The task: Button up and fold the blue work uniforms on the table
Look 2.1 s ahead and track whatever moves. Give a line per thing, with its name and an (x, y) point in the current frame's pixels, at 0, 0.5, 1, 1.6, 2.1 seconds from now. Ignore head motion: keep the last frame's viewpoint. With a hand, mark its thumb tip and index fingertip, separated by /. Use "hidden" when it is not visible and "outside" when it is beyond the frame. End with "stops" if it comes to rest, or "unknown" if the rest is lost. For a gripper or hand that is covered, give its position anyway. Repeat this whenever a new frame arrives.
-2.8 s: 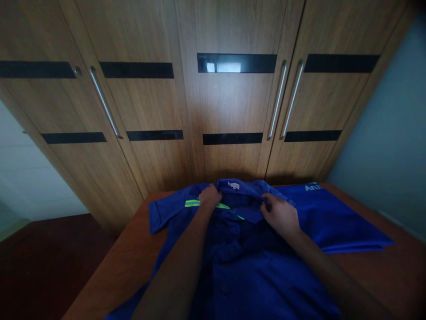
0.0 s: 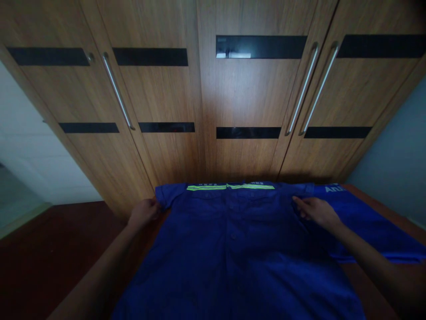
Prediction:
left hand: (161, 204)/(160, 210) (165, 198)/(161, 190) (160, 205)/(157, 201) (172, 206)/(173, 202) (168, 194)/(165, 195)
right hand: (294, 198)/(300, 213) (290, 199)/(286, 199) (288, 198)/(288, 203) (288, 199)/(290, 206) (294, 191)/(295, 196)

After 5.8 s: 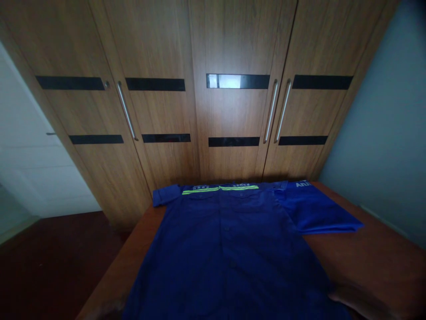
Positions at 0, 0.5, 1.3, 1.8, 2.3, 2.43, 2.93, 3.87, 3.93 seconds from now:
blue work shirt with reflective stripe: hidden hidden (223, 232) (223, 234) (221, 233) (220, 234) (213, 237) (217, 243) (218, 245)

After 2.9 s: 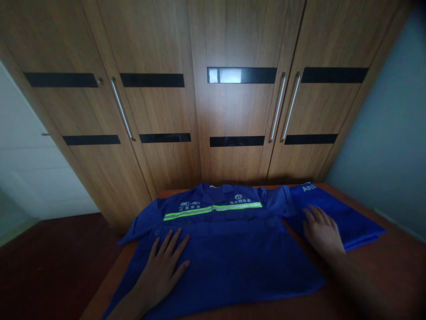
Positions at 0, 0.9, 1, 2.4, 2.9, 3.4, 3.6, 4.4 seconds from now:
blue work shirt with reflective stripe: (216, 247) (221, 254) (221, 255) (220, 254) (222, 255) (224, 255) (224, 255) (227, 253)
left hand: (186, 263)/(190, 237) (190, 244)/(189, 229) (196, 242)/(194, 226) (155, 211)/(148, 205) unknown

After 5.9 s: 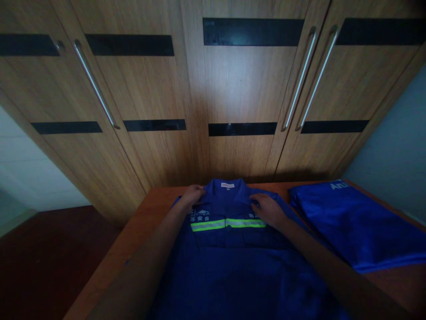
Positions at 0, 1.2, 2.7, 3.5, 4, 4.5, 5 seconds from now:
blue work shirt with reflective stripe: (230, 261) (230, 261) outside (232, 308) (233, 289) (231, 293) (231, 297)
left hand: (206, 193)/(208, 193) (201, 192)/(204, 185) outside outside/(230, 318) (151, 286)/(174, 267) outside/(210, 317) outside
right hand: (253, 204)/(249, 199) (253, 192)/(251, 186) outside outside/(259, 291) outside/(263, 295) (295, 311)/(266, 299) outside/(276, 305)

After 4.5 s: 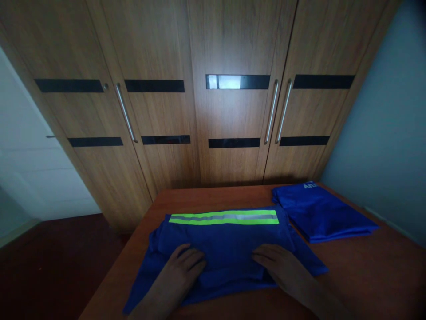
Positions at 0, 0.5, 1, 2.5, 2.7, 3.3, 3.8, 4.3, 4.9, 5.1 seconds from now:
blue work shirt with reflective stripe: (225, 254) (224, 256) (224, 254) (222, 256) (221, 256) (229, 253) (234, 248) (240, 250) (224, 255) (218, 261)
left hand: (200, 269)/(210, 268) (190, 286)/(213, 273) (201, 243)/(203, 224) (238, 276)/(241, 248) (237, 278)/(240, 249) (235, 234)/(232, 219) (236, 292)/(239, 259) (270, 294)/(270, 273) (181, 236)/(201, 234) (195, 245)/(203, 243)
right hand: (268, 265)/(249, 259) (281, 272)/(256, 261) (238, 233)/(235, 217) (285, 228)/(279, 230) (280, 226)/(271, 229) (290, 219)/(282, 212) (294, 204)/(283, 202) (275, 201)/(268, 192) (197, 239)/(202, 215) (191, 254)/(191, 239)

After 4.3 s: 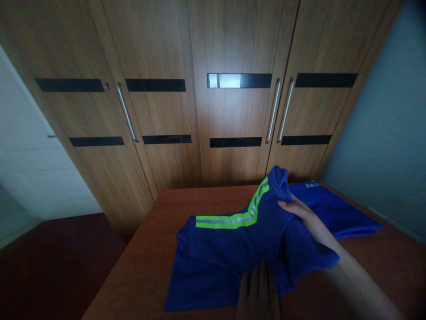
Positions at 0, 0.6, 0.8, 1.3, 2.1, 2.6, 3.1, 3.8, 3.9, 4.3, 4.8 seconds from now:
blue work shirt with reflective stripe: (243, 249) (227, 254) (221, 261) (219, 261) (222, 258) (221, 261) (220, 261) (225, 268) (228, 268) (241, 273) (246, 274)
left hand: (273, 293)/(272, 272) (184, 236)/(204, 234) (197, 245)/(205, 242) (195, 269)/(196, 246) (213, 243)/(207, 222) (212, 243)/(207, 222) (209, 241)/(205, 222) (172, 255)/(180, 246) (177, 257)/(186, 249) (194, 258)/(205, 258) (216, 283)/(216, 250)
right hand: (278, 200)/(271, 191) (200, 238)/(204, 215) (194, 253)/(194, 239) (229, 261)/(225, 241) (229, 233)/(228, 216) (231, 244)/(231, 221) (238, 258)/(236, 235) (252, 265)/(248, 239) (254, 264)/(251, 237) (268, 242)/(267, 231) (274, 257)/(278, 227)

